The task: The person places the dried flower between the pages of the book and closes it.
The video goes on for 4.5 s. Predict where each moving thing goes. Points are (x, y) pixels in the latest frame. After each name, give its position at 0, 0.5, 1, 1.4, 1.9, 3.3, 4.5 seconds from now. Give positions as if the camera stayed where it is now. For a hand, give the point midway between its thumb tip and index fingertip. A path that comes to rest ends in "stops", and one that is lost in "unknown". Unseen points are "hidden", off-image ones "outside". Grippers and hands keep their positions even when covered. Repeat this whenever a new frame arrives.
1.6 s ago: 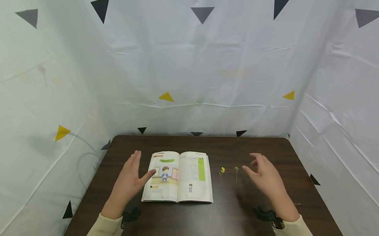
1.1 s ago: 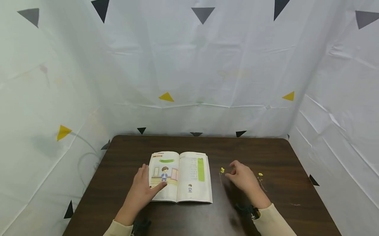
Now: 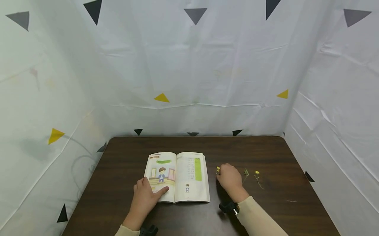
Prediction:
yellow flower with short stem: (218, 170) (215, 170) (215, 169) (213, 170) (212, 170) (194, 172) (185, 175)
right hand: (219, 175) (220, 174) (218, 173) (217, 174) (217, 172) (198, 177) (190, 182)

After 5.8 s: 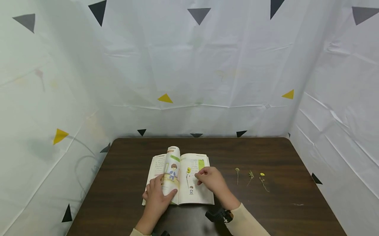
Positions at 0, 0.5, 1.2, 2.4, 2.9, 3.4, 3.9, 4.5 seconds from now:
green flower bud on thin stem: (237, 174) (237, 174) (238, 172) (231, 168) (230, 164) (220, 158) (201, 165) (191, 172)
left hand: (173, 180) (172, 178) (173, 178) (174, 174) (185, 187) (187, 189) (190, 193) (191, 195)
right hand: (198, 174) (234, 172) (238, 178) (236, 175) (233, 171) (224, 165) (206, 170) (196, 176)

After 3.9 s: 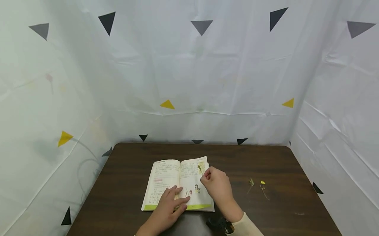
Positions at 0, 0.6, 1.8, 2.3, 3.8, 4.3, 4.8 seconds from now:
green flower bud on thin stem: (201, 170) (190, 177) stops
green leafy flower sprig: (251, 185) (251, 185) (251, 185) (251, 185) (250, 182) (243, 184) (240, 182)
left hand: (190, 199) (190, 201) (190, 200) (174, 190) (165, 188) stops
right hand: (206, 175) (196, 182) (195, 181) (199, 184) (248, 186) (247, 186) (242, 183)

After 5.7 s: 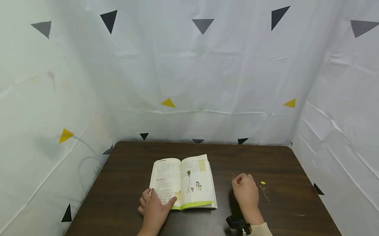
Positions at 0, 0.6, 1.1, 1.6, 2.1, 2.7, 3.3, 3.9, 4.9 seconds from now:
green leafy flower sprig: (233, 177) (205, 177) (203, 180) (201, 181) (201, 182) (201, 183) (202, 181) (216, 174) (203, 176)
left hand: (167, 189) (166, 189) (163, 188) (160, 185) (159, 183) (153, 183) (162, 184) (164, 186) (166, 185)
right hand: (235, 178) (208, 179) (205, 181) (205, 182) (205, 182) (205, 183) (205, 181) (218, 175) (206, 178)

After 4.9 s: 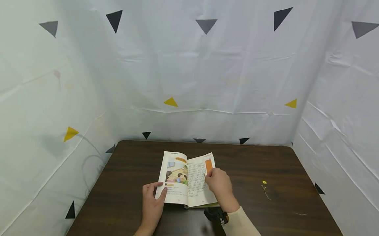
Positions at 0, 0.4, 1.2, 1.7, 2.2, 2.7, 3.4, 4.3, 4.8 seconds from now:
green leafy flower sprig: (205, 175) (201, 176) (199, 179) stops
yellow flower with long curved stem: (265, 187) (265, 187) (265, 187) (265, 187) (264, 186) (258, 186) (255, 185) (233, 177) (218, 176)
right hand: (208, 177) (204, 176) (201, 178) (221, 177) (263, 186) (260, 187) (255, 189) (237, 179) (223, 177)

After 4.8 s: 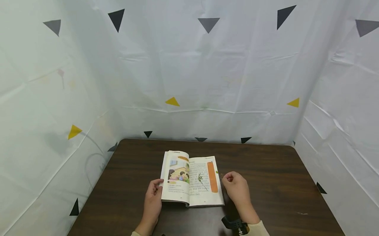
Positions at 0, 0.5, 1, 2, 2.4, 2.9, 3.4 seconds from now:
illustrated textbook with blue cover: (189, 180) (189, 180) (190, 179) (189, 180) (190, 178) (192, 177) (201, 179)
yellow flower with long curved stem: (220, 174) (216, 173) (211, 172) hidden hidden hidden hidden
left hand: (165, 180) (165, 180) (165, 180) (168, 179) (169, 177) (178, 180) (184, 184)
right hand: (225, 176) (215, 173) (215, 172) (189, 178) (194, 177) (202, 168) (212, 168)

